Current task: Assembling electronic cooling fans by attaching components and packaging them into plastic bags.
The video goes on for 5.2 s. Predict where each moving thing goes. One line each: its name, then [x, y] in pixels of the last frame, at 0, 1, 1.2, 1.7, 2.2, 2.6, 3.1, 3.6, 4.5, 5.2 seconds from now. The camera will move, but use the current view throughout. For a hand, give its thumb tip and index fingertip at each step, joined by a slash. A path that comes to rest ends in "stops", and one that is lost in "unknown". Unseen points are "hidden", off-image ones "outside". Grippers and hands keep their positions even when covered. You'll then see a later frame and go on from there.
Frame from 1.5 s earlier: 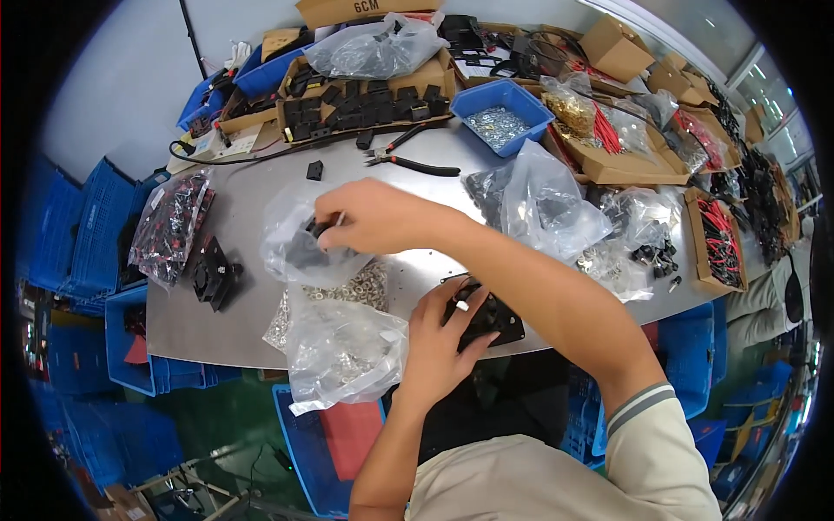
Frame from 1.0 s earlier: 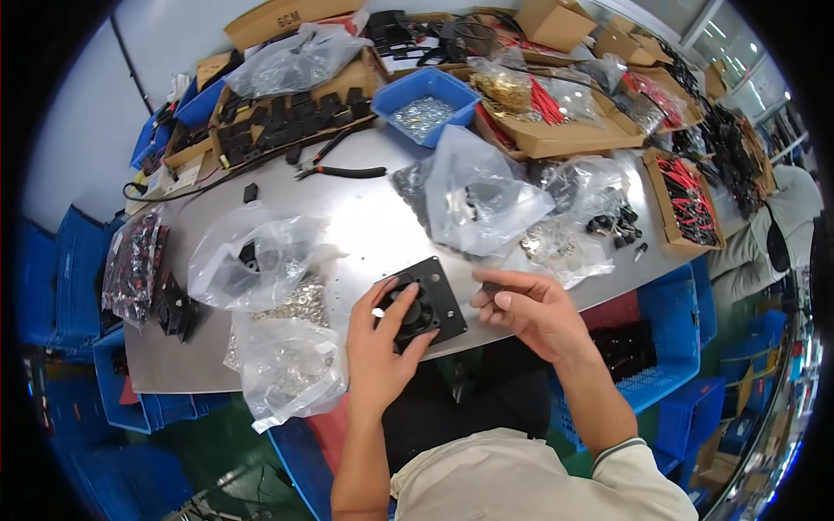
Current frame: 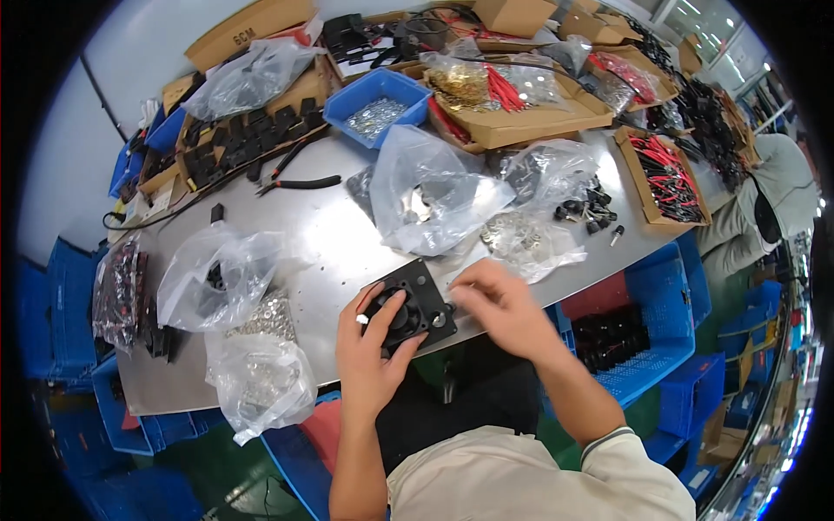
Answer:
black cooling fan on mounting plate: [407, 310] [398, 302] [395, 301] [389, 307] [392, 309] stops
right hand: [463, 292]/[462, 287] [442, 322]/[438, 300] [430, 326]/[426, 300] [429, 329]/[425, 306] [536, 257]/[527, 247] [538, 254]/[536, 245] [554, 234]/[548, 222] [406, 378]/[390, 373] [439, 313]/[435, 307] [446, 300]/[442, 299]

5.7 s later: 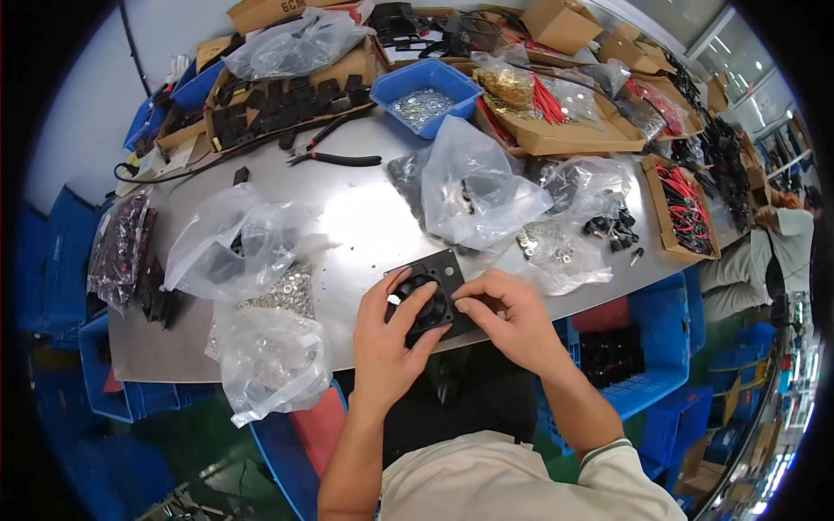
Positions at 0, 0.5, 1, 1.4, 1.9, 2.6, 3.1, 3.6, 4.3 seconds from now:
clear plastic bag of metal nuts: [274, 362] [274, 362] [269, 361] [270, 352] [269, 321] [270, 327] [280, 309] [264, 312] [264, 312]
right hand: [466, 303]/[463, 298] [482, 298]/[479, 291] [291, 384]/[278, 370] [294, 365]/[283, 352] [293, 307]/[286, 295] [289, 343]/[284, 336] [294, 319]/[284, 308] [461, 331]/[446, 318] [485, 313]/[478, 296]

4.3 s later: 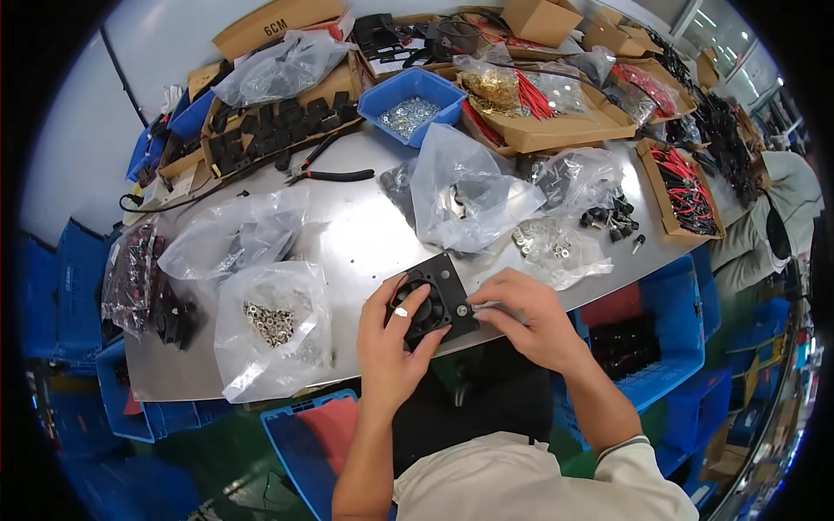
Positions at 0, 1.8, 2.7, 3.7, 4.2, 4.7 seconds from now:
black cooling fan on mounting plate: hidden hidden hidden [434, 298] [430, 310] [163, 370]
right hand: [487, 313]/[478, 296] [473, 316]/[467, 303] [469, 321]/[467, 300] [478, 319]/[465, 297] [519, 288]/[515, 295] [496, 309]/[494, 308]

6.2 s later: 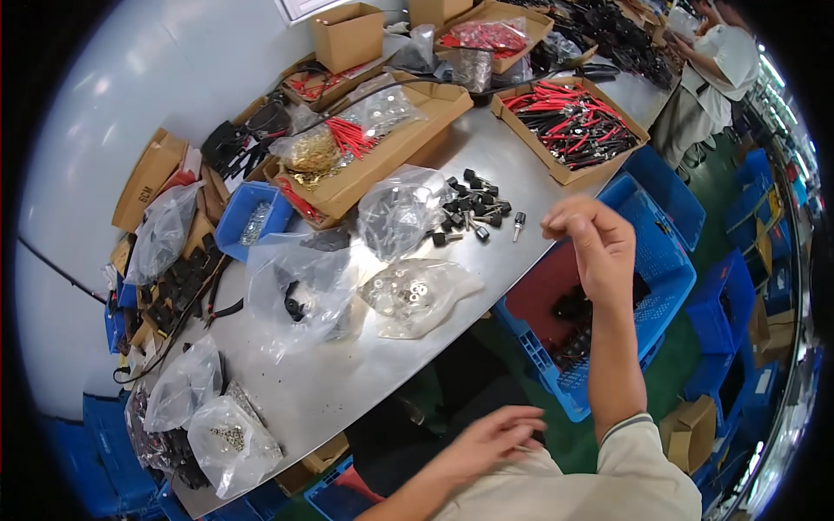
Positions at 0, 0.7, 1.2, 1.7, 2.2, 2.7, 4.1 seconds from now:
clear plastic bag of black knob screws: [401, 212] [401, 212] [401, 212] [401, 212] [401, 212] [386, 209] [373, 209]
bunch of black knob screws: [472, 208] [472, 208] [472, 208] [472, 208] [461, 209] [461, 211] [433, 211]
left hand: [528, 428]/[537, 413] [284, 398]/[282, 389] [290, 397]/[290, 392] [297, 394]/[296, 391] [302, 396]/[301, 390] [406, 243]/[398, 208] [397, 231]/[392, 222]
right hand: [576, 218]/[556, 226] [573, 318]/[587, 288] [586, 291]/[602, 270] [471, 259]/[474, 193] [463, 232]/[463, 196] [477, 209]/[475, 195] [361, 187]/[370, 185]

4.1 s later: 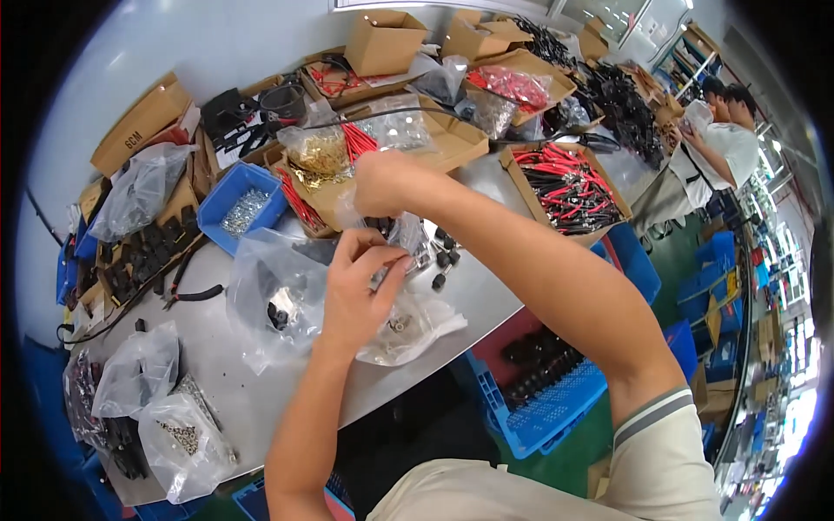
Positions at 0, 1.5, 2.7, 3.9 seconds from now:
left hand: [403, 263]/[400, 253] [391, 257]/[377, 233] [391, 270]/[394, 259] [415, 277]/[402, 264]
right hand: [371, 206]/[378, 206] [434, 271]/[442, 259] [435, 183]/[438, 185] [463, 216]/[467, 208]

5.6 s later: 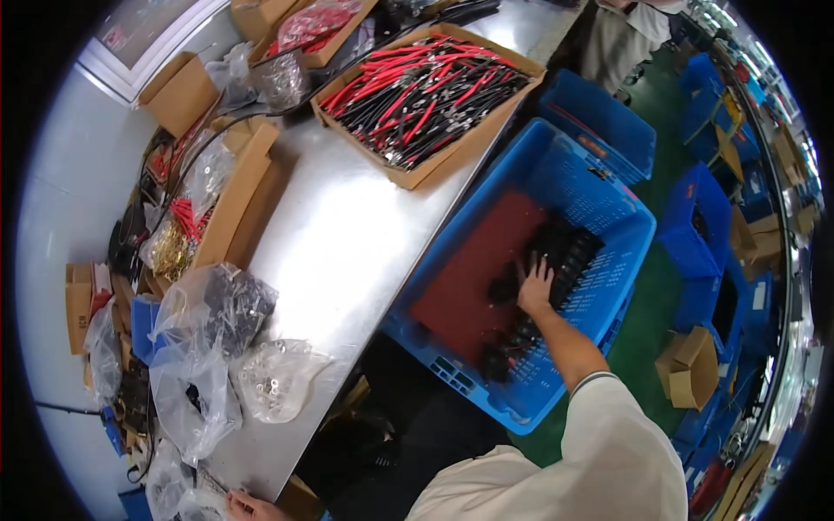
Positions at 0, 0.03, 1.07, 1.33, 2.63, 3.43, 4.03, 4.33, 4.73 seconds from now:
stack of black cooling fans on plates: [550, 247] [550, 247] [542, 248] [540, 248] [541, 250] [397, 197] [287, 199] [286, 203] [276, 208]
left hand: [232, 495]/[231, 494] [232, 495]/[230, 494] [246, 501]/[253, 501] [235, 498]/[235, 497] [240, 497]/[240, 496] [249, 488]/[253, 489] [243, 487]/[241, 485] [240, 490]/[238, 487] [232, 495]/[233, 493]
right hand: [518, 289]/[516, 259] [519, 287]/[517, 258] [496, 294]/[508, 271] [512, 283]/[510, 256] [518, 277]/[517, 260] [417, 191]/[403, 173] [252, 186]/[292, 169] [261, 207]/[299, 163] [519, 233]/[524, 217]

